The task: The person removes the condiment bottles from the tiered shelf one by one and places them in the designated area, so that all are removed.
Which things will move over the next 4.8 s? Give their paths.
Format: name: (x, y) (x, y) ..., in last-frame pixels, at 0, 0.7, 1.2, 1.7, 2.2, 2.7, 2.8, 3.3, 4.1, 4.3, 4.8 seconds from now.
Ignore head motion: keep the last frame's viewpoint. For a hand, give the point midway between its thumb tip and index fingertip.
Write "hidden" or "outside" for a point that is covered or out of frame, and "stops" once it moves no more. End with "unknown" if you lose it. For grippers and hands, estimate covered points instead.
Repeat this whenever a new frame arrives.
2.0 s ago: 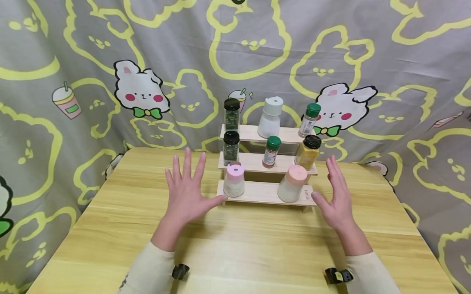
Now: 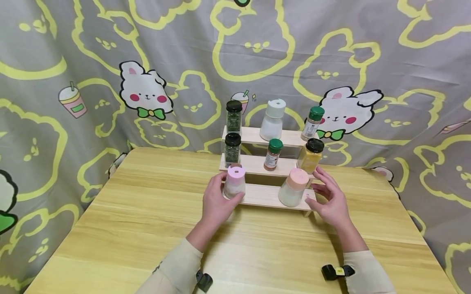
small glass shaker with lilac-pink lid: (235, 183) (234, 182) (224, 173) (202, 164) (195, 160) (195, 159) (194, 159) (196, 160) stops
left hand: (236, 184) (235, 184) (225, 177) (204, 168) (197, 164) (196, 163) (196, 162) (198, 163) stops

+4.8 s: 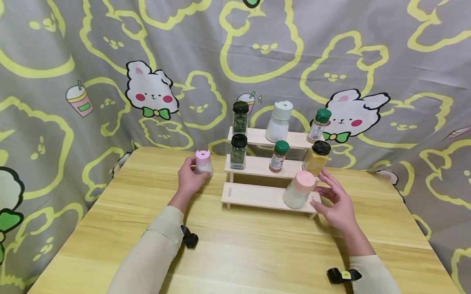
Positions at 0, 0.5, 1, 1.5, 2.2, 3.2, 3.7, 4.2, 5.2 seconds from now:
left hand: (204, 166) (202, 164) (197, 159) (197, 149) (215, 146) (262, 169) (276, 180) (283, 182) (301, 188)

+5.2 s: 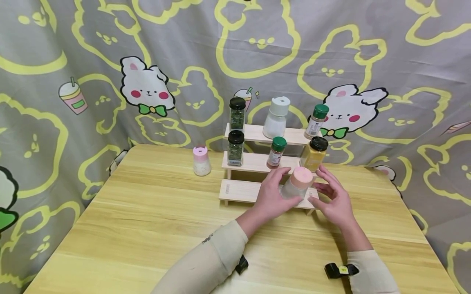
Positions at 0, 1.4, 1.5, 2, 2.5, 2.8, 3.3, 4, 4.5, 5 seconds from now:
glass shaker with peach lid: (297, 185) (299, 185) (300, 185) (299, 185) (295, 182) (290, 180) (276, 174) (253, 170) (232, 166) (210, 162)
left hand: (298, 184) (302, 186) (303, 186) (302, 186) (298, 184) (294, 181) (280, 175) (255, 171) (234, 165) (212, 161)

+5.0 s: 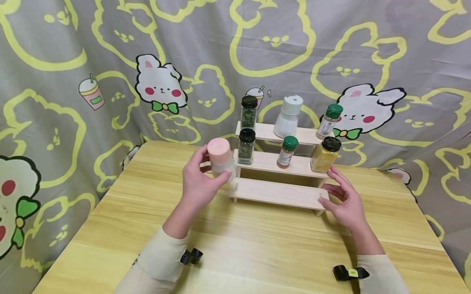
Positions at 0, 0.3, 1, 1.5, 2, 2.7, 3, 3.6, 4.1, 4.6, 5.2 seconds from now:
glass shaker with peach lid: (222, 159) (212, 159) (193, 157) (187, 155) (186, 154) stops
left hand: (223, 158) (212, 158) (193, 157) (187, 156) (185, 154) (184, 154) (183, 154) (183, 153) (182, 151) (178, 143) (186, 130)

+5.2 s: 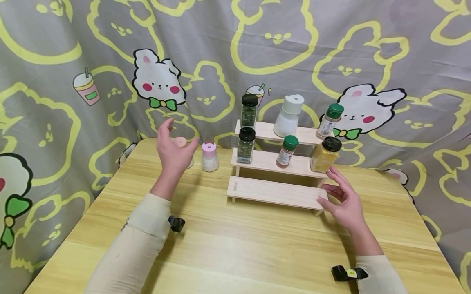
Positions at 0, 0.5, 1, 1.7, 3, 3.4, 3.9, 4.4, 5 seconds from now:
green herb jar with black cap: (246, 145) (246, 145) (246, 145) (246, 145) (246, 145) (246, 145) (246, 145) (244, 143) (236, 138)
left hand: (185, 128) (199, 125) (218, 129) (236, 138) (246, 145) (247, 145) (247, 145) (245, 143) (237, 139)

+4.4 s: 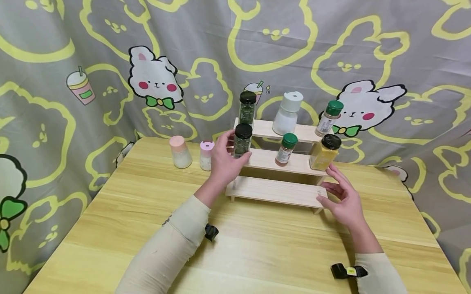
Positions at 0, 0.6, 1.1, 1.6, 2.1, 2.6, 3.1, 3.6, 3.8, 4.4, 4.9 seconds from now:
green herb jar with black cap: (242, 141) (234, 137) (222, 129) (209, 125) (196, 122) (185, 119) (169, 116) (155, 119) (149, 120) (145, 131) (147, 139)
left hand: (244, 141) (236, 137) (223, 129) (211, 125) (197, 123) (185, 121) (170, 117) (156, 118) (150, 120) (144, 131) (145, 141)

